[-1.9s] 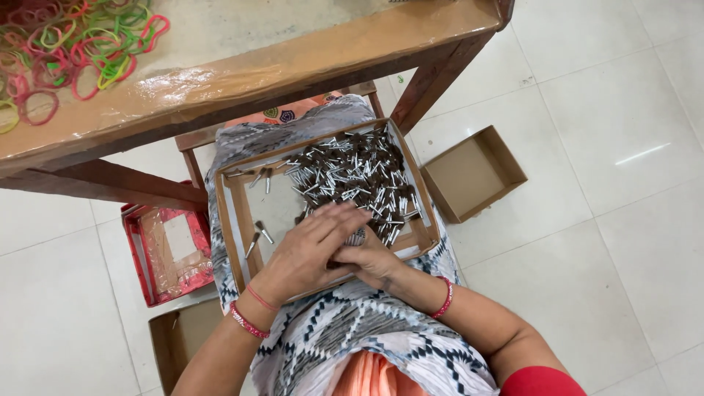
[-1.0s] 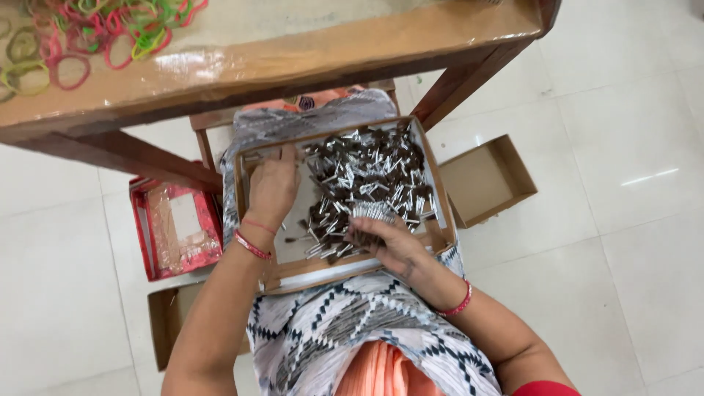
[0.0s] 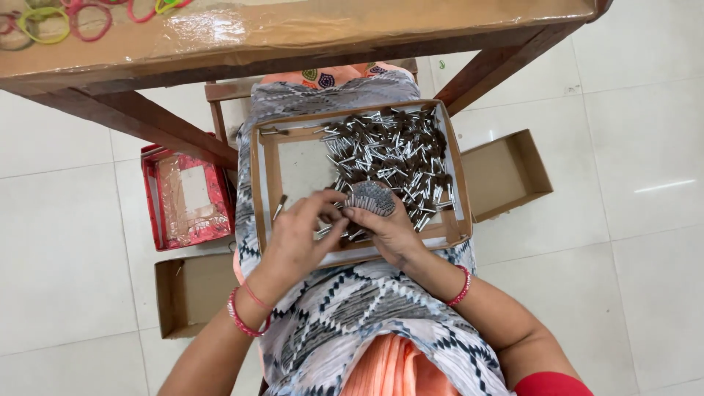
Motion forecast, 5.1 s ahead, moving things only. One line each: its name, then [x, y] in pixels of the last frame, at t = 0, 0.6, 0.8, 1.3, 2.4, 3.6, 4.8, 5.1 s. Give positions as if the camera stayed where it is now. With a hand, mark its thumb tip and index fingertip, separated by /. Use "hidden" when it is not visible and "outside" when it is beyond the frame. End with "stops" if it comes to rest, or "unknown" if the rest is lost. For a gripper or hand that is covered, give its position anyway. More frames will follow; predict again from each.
round bundle of brown brush heads: [370, 202] [381, 199] [381, 199] [366, 204] [398, 189] [390, 196] [386, 223] [381, 235]
left hand: [341, 222]/[342, 195] [313, 215]/[314, 206] [293, 219]/[296, 211] [344, 223]/[340, 203] [341, 229]/[346, 220] [366, 220]/[368, 189] [383, 255]/[404, 214] [386, 261]/[403, 227]
right hand: [355, 211]/[356, 192] [371, 203]/[369, 193] [372, 203]/[370, 193] [350, 217]/[355, 193] [387, 195]/[384, 183] [372, 207]/[374, 189] [363, 238]/[356, 212] [365, 251]/[356, 230]

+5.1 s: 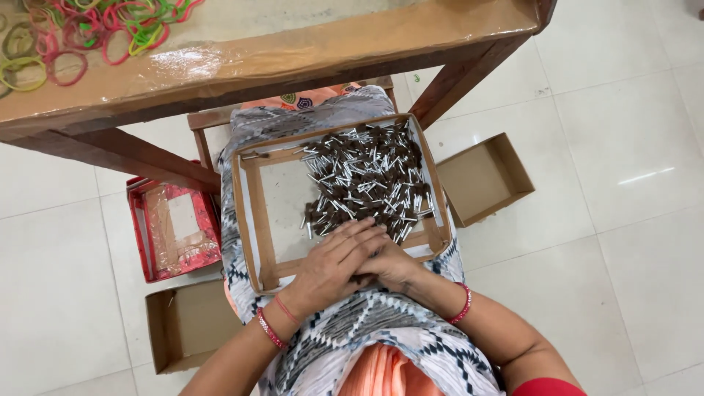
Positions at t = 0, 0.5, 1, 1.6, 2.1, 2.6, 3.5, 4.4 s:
round bundle of brown brush heads: [366, 249] [400, 214] [387, 219] [382, 208] [381, 211] [379, 224] hidden [379, 198]
left hand: [371, 274]/[383, 239] [336, 201]/[345, 184] [350, 210]/[354, 195] [371, 251]/[386, 234] [367, 226]/[356, 191] [375, 255]/[396, 202] [379, 290]/[387, 252] outside
right hand: [354, 265]/[345, 246] [389, 221]/[386, 212] [381, 216]/[373, 213] [374, 214]/[365, 210] [371, 227]/[366, 202] [365, 242]/[365, 206] [368, 264]/[352, 234] [367, 218]/[361, 193]

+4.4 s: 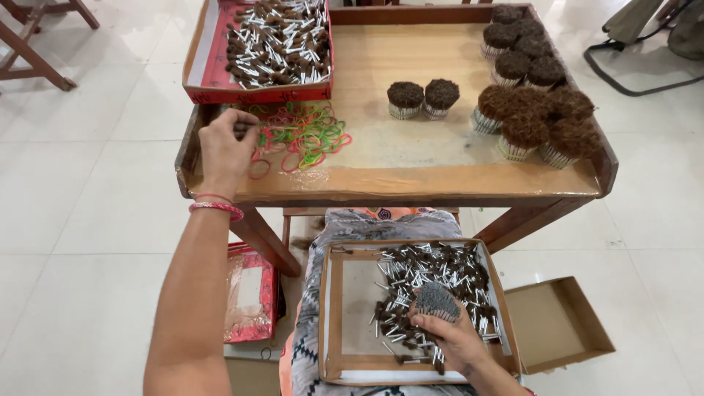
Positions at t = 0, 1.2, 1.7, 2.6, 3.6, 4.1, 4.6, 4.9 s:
pink rubber band: hidden [293, 152] [394, 273] [379, 320] [415, 326] [422, 313] [420, 326] [425, 321]
left hand: [257, 128]/[256, 121] [293, 149]/[293, 140] [391, 278]/[394, 267] [356, 307]/[364, 309] [430, 334]/[405, 283] [399, 302]/[399, 268] [421, 334]/[443, 290] [424, 337]/[447, 292]
right hand: [422, 319]/[419, 295] [428, 314]/[427, 291] [419, 315]/[419, 277] [419, 320]/[412, 288] [403, 318]/[429, 288] [409, 315]/[415, 286] [401, 331]/[400, 298] [405, 331]/[403, 299]

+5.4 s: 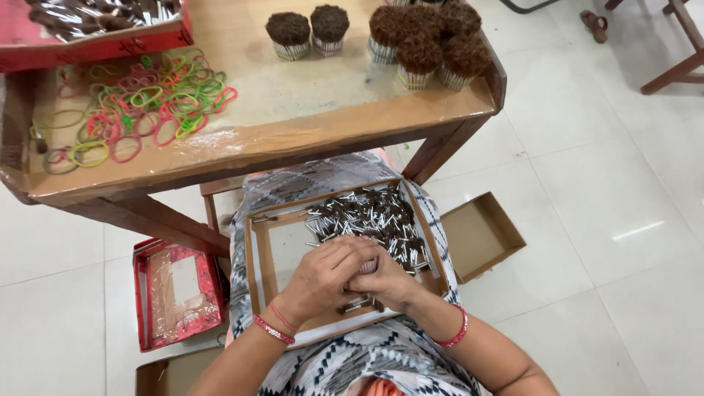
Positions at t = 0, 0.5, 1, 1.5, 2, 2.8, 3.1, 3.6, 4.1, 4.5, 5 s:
round bundle of brown brush heads: [364, 264] [349, 193] [293, 106] [291, 106] [311, 104] [293, 109] [302, 100] [306, 110] stops
pink rubber band: [366, 267] [350, 197] hidden hidden hidden hidden hidden hidden hidden hidden hidden
left hand: [365, 289]/[375, 250] [362, 234]/[357, 175] [302, 128]/[288, 81] [295, 117]/[271, 73] [329, 74]/[314, 51] [314, 118]/[307, 91] [328, 110]/[312, 61] [320, 133]/[316, 76] [313, 134]/[314, 86] [310, 126]/[314, 94] [323, 125]/[310, 82]
right hand: [350, 282]/[337, 253] [335, 217]/[328, 197] [313, 124]/[312, 76] [318, 132]/[308, 83] [360, 111]/[359, 95] [364, 108]/[360, 97] [363, 109]/[360, 98] [346, 122]/[335, 99] [335, 129]/[326, 105] [350, 122]/[340, 107] [351, 119]/[346, 110]

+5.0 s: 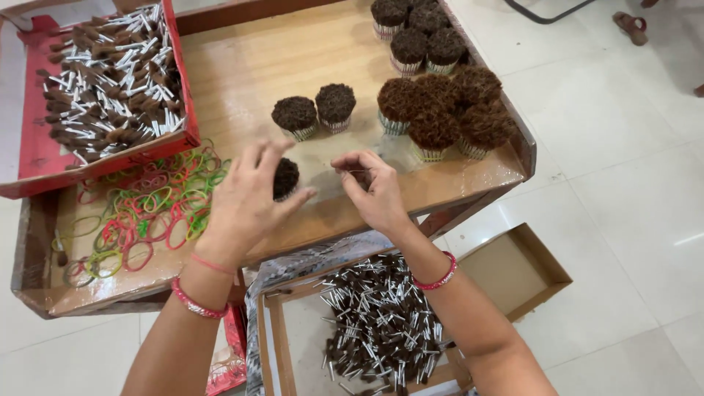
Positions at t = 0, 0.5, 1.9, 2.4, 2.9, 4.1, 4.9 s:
round bundle of brown brush heads: [284, 179] [266, 162] hidden hidden hidden hidden hidden
shallow cardboard tray of brush heads: [365, 335] [365, 335] [334, 327] [341, 323] stops
small bunch of brown brush heads: hidden hidden hidden hidden [389, 333] [358, 332] [359, 341]
left hand: [309, 190]/[289, 144] [286, 170]/[267, 127] [246, 367]/[238, 352] [302, 334]/[301, 322] [349, 350]/[331, 336] [345, 343]/[338, 335] [357, 372]/[355, 361]
right hand: [343, 171]/[336, 163] [344, 171]/[338, 165] [434, 305]/[432, 282] [378, 344]/[370, 323] [399, 319]/[387, 317] [360, 326]/[345, 323] [364, 317]/[343, 315]

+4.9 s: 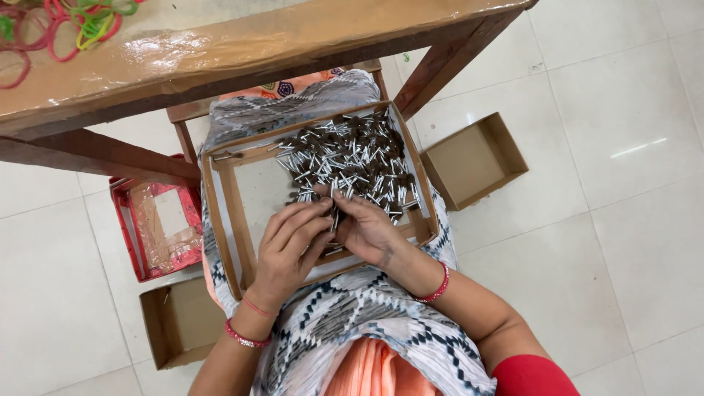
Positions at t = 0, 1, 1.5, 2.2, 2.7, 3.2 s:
small bunch of brown brush heads: [334, 211] [318, 221] [321, 220] [325, 226] [351, 212] [346, 214]
left hand: [331, 236]/[329, 223] [302, 221]/[309, 209] [307, 220]/[314, 199] [333, 252]/[320, 193] [268, 230]/[270, 217] [301, 206]/[287, 197]
right hand: [341, 193]/[319, 191] [324, 215]/[310, 222] [315, 225]/[312, 226] [323, 222]/[314, 222] [346, 209]/[334, 215] [342, 207]/[333, 216]

